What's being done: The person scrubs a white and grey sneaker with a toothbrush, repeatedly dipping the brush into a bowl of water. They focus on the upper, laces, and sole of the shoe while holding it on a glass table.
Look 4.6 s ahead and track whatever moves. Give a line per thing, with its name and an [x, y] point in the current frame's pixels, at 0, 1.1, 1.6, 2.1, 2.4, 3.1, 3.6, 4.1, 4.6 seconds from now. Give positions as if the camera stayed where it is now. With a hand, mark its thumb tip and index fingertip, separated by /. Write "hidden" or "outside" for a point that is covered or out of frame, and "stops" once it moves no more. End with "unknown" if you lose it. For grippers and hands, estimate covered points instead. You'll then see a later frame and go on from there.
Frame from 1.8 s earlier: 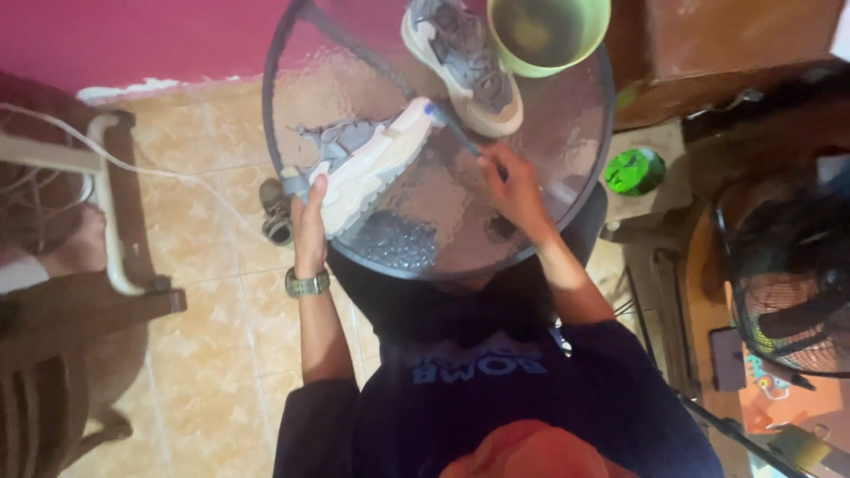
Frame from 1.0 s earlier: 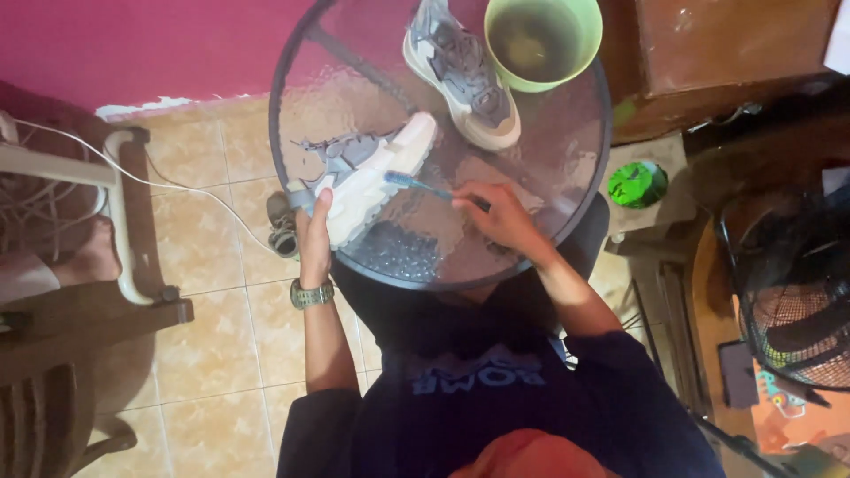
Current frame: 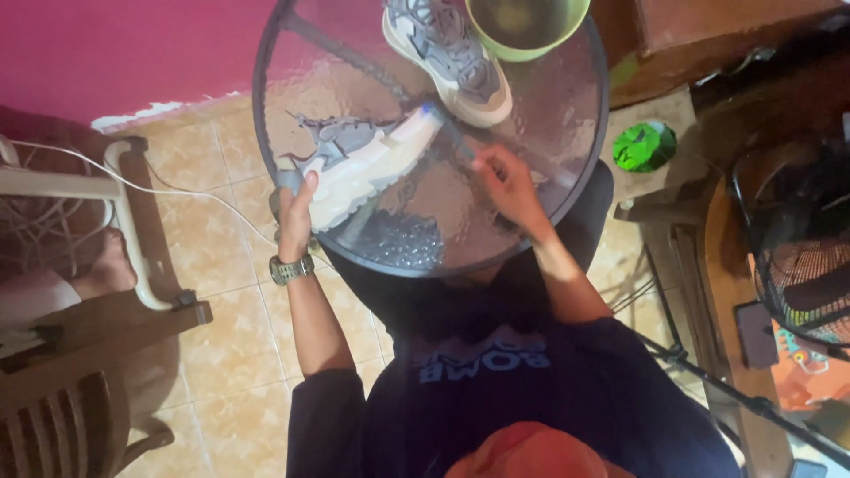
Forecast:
white and grey sneaker: [361, 162] [364, 166] [360, 164] [359, 164] [355, 165] [343, 168] [358, 156] [361, 144] [361, 139]
blue toothbrush: [460, 137] [453, 145] [456, 146] [443, 159] [420, 187] [413, 170] [415, 200] [405, 200] [411, 187]
left hand: [322, 162]/[307, 157] [316, 173]/[301, 153] [318, 174]/[310, 167] [320, 161]/[312, 167] [320, 159]/[313, 164] [307, 161]/[316, 171] [318, 178]/[323, 177] [326, 170]/[322, 167] [329, 162]/[328, 165]
right hand: [477, 162]/[474, 161] [473, 163]/[471, 162] [473, 172]/[472, 164] [459, 185]/[459, 177] [435, 211]/[436, 203] [435, 198]/[432, 190] [435, 220]/[432, 215] [434, 216]/[429, 211] [437, 214]/[434, 206]

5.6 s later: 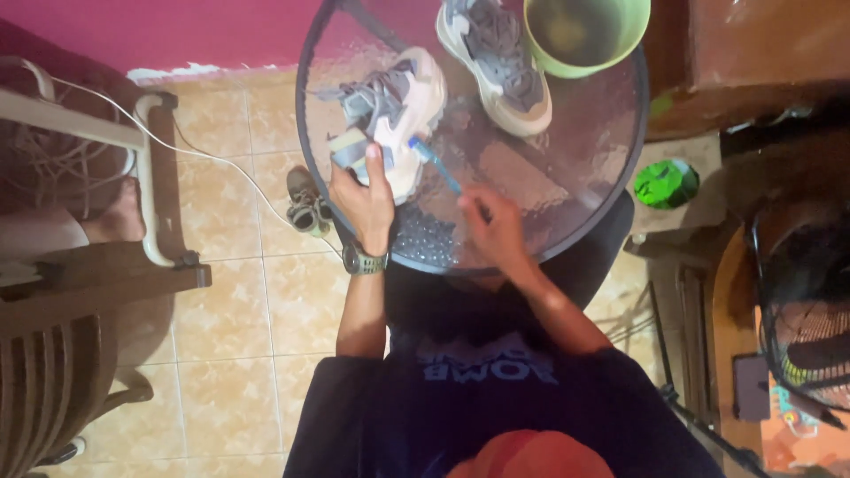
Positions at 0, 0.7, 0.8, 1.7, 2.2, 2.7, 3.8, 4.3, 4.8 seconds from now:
white and grey sneaker: [392, 119] [390, 121] [392, 123] [395, 141] [379, 134] [386, 154] [414, 111] [406, 113] [421, 128]
blue toothbrush: [444, 173] [435, 153] [416, 174] [453, 147] [431, 191] [452, 196] [492, 186] [481, 197] [494, 170]
left hand: [371, 150]/[358, 155] [369, 149]/[351, 147] [369, 153]/[353, 152] [364, 183]/[359, 175] [347, 163]/[309, 144] [378, 148]/[348, 144] [454, 178]/[454, 147] [453, 154]/[459, 132] [450, 125]/[428, 118]
right hand: [461, 200]/[461, 193] [450, 178]/[448, 173] [435, 194]/[434, 186] [471, 161]/[468, 155] [453, 203]/[446, 194] [472, 218]/[468, 205] [506, 214]/[503, 204] [494, 224]/[494, 216] [508, 196]/[506, 186]

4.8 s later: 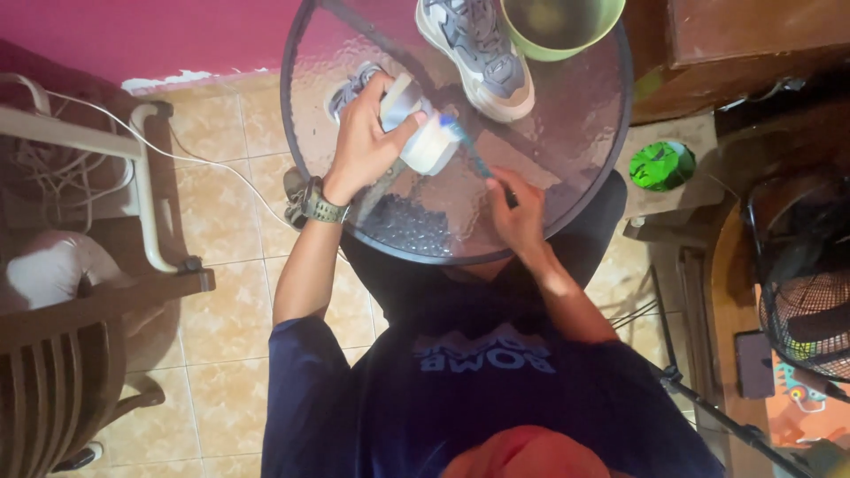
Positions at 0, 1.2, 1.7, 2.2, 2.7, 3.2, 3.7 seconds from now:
white and grey sneaker: [394, 117] [370, 105] [377, 102] [392, 104] [388, 102] stops
blue toothbrush: [475, 157] [575, 24] [587, 60] [588, 58] [548, 94] [418, 149] [398, 175]
left hand: [423, 112]/[401, 106] [439, 87]/[418, 65] [442, 97]/[429, 66] [358, 151]/[325, 98] [349, 151]/[326, 132] [347, 146]/[325, 133] [344, 148]/[329, 138]
right hand: [490, 182]/[489, 173] [600, 28]/[586, 35] [598, 82]/[596, 68] [594, 91]/[593, 72] [553, 122]/[553, 108] [477, 151]/[475, 137] [418, 202]/[411, 183]

